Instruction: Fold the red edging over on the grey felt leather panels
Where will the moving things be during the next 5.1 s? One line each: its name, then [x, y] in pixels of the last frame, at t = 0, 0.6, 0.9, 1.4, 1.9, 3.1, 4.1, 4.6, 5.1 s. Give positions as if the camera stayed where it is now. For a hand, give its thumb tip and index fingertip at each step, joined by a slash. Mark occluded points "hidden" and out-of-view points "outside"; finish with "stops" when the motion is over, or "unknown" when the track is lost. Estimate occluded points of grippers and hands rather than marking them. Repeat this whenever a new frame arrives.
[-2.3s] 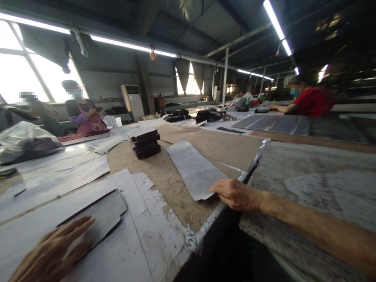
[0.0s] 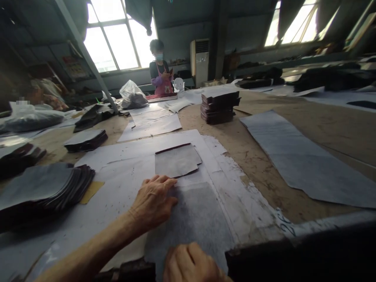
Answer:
grey felt panel with red edging: [189, 227] [186, 229] [185, 228] [185, 229] [186, 232] [182, 227] [172, 221] [177, 225] [181, 221]
left hand: [173, 197]/[179, 184] [170, 191]/[181, 189] [168, 195]/[183, 191] [168, 200]/[184, 193] [173, 193]/[185, 186] [151, 198]/[166, 195] [144, 222]/[157, 208] [142, 222]/[156, 207] [155, 205]/[165, 194]

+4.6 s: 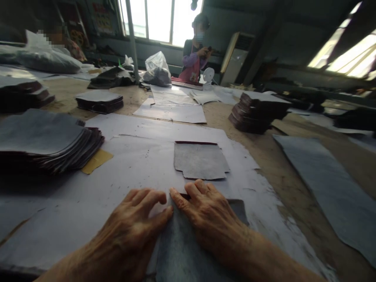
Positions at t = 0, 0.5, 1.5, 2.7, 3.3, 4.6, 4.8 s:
grey felt panel with red edging: [203, 247] [215, 249] [218, 244] [217, 249] [233, 251] [201, 162] [199, 162]
left hand: [157, 225]/[177, 212] [184, 214]/[199, 204] [223, 201]/[239, 199] [215, 201]/[228, 184] [203, 203]/[205, 207] [185, 139]/[186, 141] [183, 140]/[185, 141]
right hand: [189, 207]/[172, 192] [277, 232]/[255, 217] [260, 230]/[240, 208] [260, 224]/[238, 204] [255, 208]/[243, 199] [216, 138]/[217, 140] [214, 139]/[214, 140]

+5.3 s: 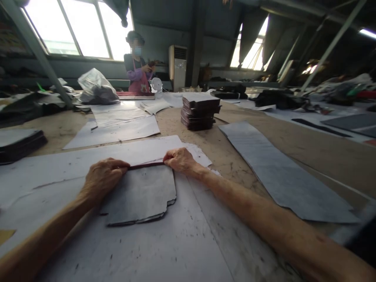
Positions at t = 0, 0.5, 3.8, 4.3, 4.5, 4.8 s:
grey felt panel with red edging: [142, 192] [142, 187] [136, 177] stops
fanned row of grey felt panels: [276, 171] [276, 171] [285, 180] [288, 179] [308, 182] [297, 186]
right hand: [163, 157]/[166, 152] [171, 157]/[173, 150] [298, 164]/[294, 161] unknown

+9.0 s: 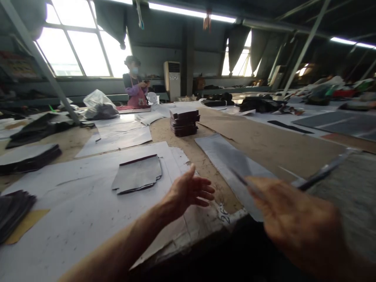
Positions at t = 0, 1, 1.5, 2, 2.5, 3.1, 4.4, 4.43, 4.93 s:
left hand: [198, 167]/[211, 185] [142, 203]/[151, 202] [137, 208]/[151, 203] [137, 210]/[152, 204] [134, 208]/[146, 205] [147, 210]/[156, 209] [165, 201]/[178, 200] [165, 202]/[178, 200] [163, 208]/[179, 200]

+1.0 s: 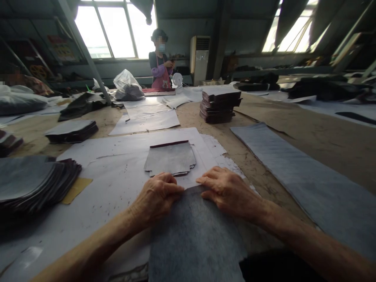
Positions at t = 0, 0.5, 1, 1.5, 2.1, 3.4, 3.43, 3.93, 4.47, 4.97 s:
grey felt panel with red edging: [195, 235] [195, 236] [195, 235] [194, 241] [198, 241] [204, 236] stops
left hand: [178, 193]/[188, 194] [175, 199]/[190, 196] [174, 201]/[190, 197] [172, 198]/[184, 197] [186, 203]/[195, 203] [207, 198]/[222, 199] [206, 198]/[222, 199] [203, 204]/[223, 199] [206, 206]/[224, 201] [174, 196]/[191, 193]
right hand: [204, 192]/[197, 184] [206, 194]/[197, 191] [206, 196]/[198, 195] [206, 196]/[200, 196] [209, 192]/[201, 188] [241, 213]/[225, 202] [241, 213]/[225, 202] [239, 214]/[225, 204] [247, 207]/[226, 194] [244, 208]/[222, 196]

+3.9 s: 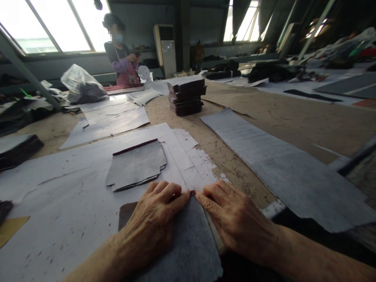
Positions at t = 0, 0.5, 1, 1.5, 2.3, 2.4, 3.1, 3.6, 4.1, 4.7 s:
grey felt panel with red edging: [173, 244] [172, 246] [173, 247] [167, 248] [154, 255] [154, 253] [157, 246] [150, 250] [152, 250] [160, 256]
left hand: [174, 207]/[194, 196] [177, 209]/[195, 197] [137, 209]/[157, 200] [131, 207]/[148, 203] [115, 217]/[130, 215] [115, 218]/[132, 216] [105, 217]/[123, 213] [114, 263]/[125, 248] [115, 268]/[126, 247] [113, 257]/[131, 244]
right hand: [210, 208]/[197, 201] [216, 200]/[195, 191] [214, 200]/[193, 193] [202, 176]/[194, 173] [158, 212]/[149, 206] [160, 210]/[149, 206] [143, 216]/[136, 216] [144, 212]/[123, 210] [144, 215]/[122, 214] [142, 222]/[131, 227]

